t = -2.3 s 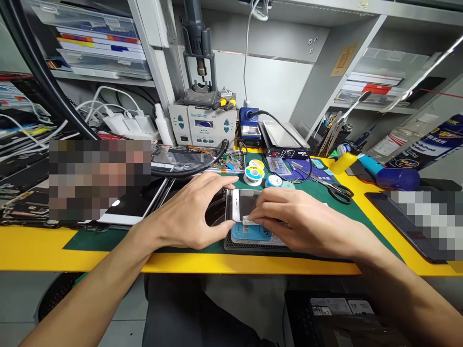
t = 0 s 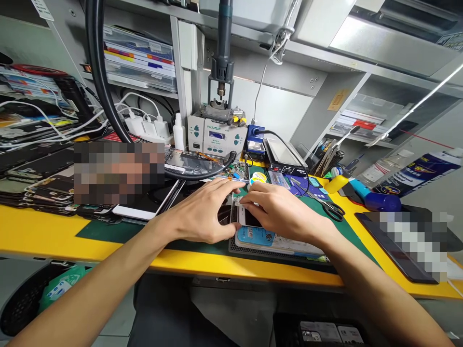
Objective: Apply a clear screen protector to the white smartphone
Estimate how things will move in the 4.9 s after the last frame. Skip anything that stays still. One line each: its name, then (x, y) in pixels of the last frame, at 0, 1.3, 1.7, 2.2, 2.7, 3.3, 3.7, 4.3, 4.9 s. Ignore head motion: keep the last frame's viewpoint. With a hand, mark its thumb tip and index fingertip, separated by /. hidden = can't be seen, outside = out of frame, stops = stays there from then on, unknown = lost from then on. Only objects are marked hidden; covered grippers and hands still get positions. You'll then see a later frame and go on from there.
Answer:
small white cleaning wipe: hidden (249, 223) (269, 224) (304, 228) (305, 228) (304, 227) (299, 209) (289, 202) (283, 202)
right hand: (248, 204)/(242, 208) (260, 225)/(254, 231) (280, 228)/(273, 232) (314, 234)/(305, 232) (317, 233)/(309, 233) (314, 228)/(307, 230) (306, 213)/(298, 214) (297, 202)/(292, 206) (290, 203)/(285, 206)

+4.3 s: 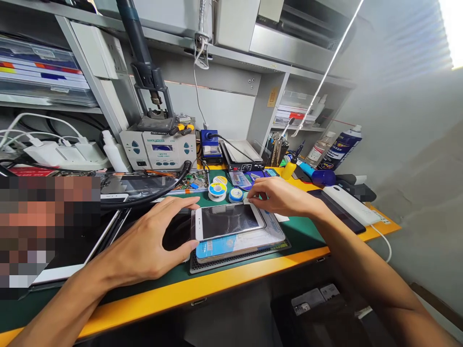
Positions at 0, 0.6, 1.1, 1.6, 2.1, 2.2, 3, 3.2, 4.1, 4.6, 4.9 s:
small white cleaning wipe: (246, 200) (239, 203) (240, 206) (241, 209) (241, 229) (240, 231) (230, 205) (225, 205) (221, 233) (211, 222) (208, 210)
right hand: (253, 199)/(249, 204) (245, 202)/(243, 206) (249, 207)/(244, 210) (251, 209)/(246, 215) (253, 229)/(246, 234) (251, 231)/(246, 237) (240, 205)/(236, 211) (235, 203)/(231, 210) (233, 232)/(228, 238) (220, 220)/(223, 228) (216, 208)/(217, 215)

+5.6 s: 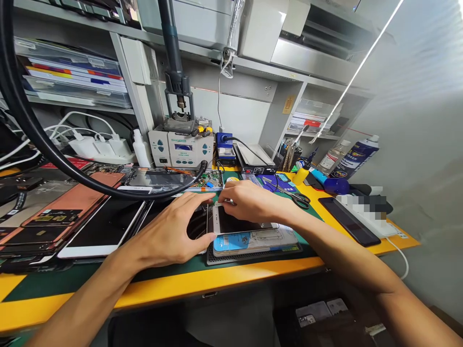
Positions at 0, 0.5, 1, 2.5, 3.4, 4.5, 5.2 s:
small white cleaning wipe: (218, 204) (218, 218) (218, 235) hidden (245, 201) (271, 220) (265, 227)
right hand: (226, 203)/(225, 209) (228, 221)/(231, 229) (231, 234)/(229, 242) (217, 206)/(212, 208) (253, 203)/(249, 207) (282, 223)/(273, 225) (278, 230)/(270, 234)

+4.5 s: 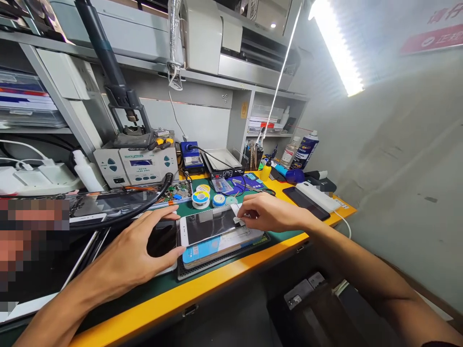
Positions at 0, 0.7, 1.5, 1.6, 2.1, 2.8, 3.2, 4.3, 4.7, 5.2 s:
small white cleaning wipe: (238, 220) (232, 227) (176, 245) (173, 241) hidden hidden (261, 194) hidden hidden (259, 198)
clear glass screen protector: (211, 226) (211, 226) (211, 226) (211, 226) (211, 226) (211, 226) (211, 226) (211, 227) (212, 215) (223, 150)
left hand: (181, 246)/(175, 208) (185, 245)/(178, 206) (180, 250)/(177, 206) (180, 250)/(178, 207) (178, 247)/(176, 205) (178, 243)/(174, 206) (177, 244)/(174, 205) (168, 244)/(164, 205) (159, 226)/(153, 195) (145, 211)/(150, 191)
right hand: (248, 220)/(240, 224) (244, 227)/(237, 233) (187, 243)/(188, 249) (185, 239)/(185, 246) (193, 218)/(191, 223) (243, 204)/(240, 209) (266, 192)/(261, 197) (234, 235)/(218, 202) (232, 205)/(223, 197) (242, 159)/(242, 161)

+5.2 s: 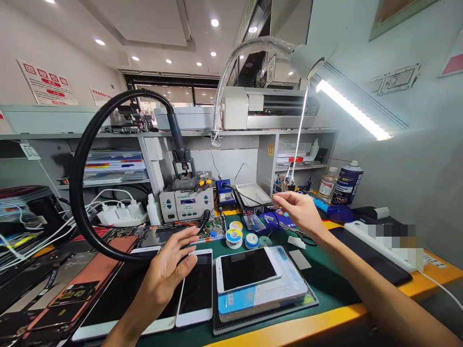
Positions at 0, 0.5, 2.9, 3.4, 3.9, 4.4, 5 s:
clear glass screen protector: (253, 188) (251, 194) (248, 207) (249, 207) (250, 208) (265, 186) (266, 186)
left hand: (192, 250)/(195, 230) (190, 245)/(195, 231) (197, 252)/(200, 237) (197, 253)/(201, 238) (197, 254)/(201, 239) (197, 256)/(202, 241) (201, 259)/(207, 245)
right hand: (273, 198)/(273, 200) (263, 187)/(260, 190) (256, 200)/(255, 203) (258, 200)/(256, 203) (258, 201)/(256, 203) (272, 196)/(275, 196) (273, 195)/(278, 193)

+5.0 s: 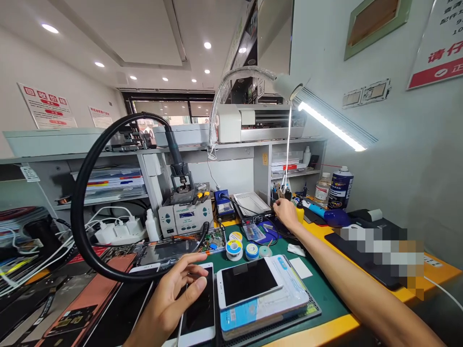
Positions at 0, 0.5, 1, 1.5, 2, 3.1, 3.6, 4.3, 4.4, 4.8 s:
clear glass screen protector: (263, 195) (264, 181) (221, 208) (214, 219) (210, 217) (220, 233) (212, 228) (216, 223) (216, 224) (220, 224)
left hand: (201, 275)/(207, 259) (199, 270)/(203, 260) (217, 220)/(215, 220) (207, 226)/(207, 230) (204, 228)/(206, 232) (204, 231)/(213, 228) (217, 233)/(220, 236) (214, 233)/(218, 232) (213, 232)/(216, 232) (213, 231)/(214, 232)
right hand: (271, 203)/(274, 201) (278, 188)/(277, 191) (250, 221)/(249, 224) (250, 225)/(246, 235) (243, 229)/(243, 232) (243, 235)/(240, 234) (240, 246)/(235, 253) (247, 225)/(249, 230) (247, 225)/(251, 229) (253, 223)/(258, 230)

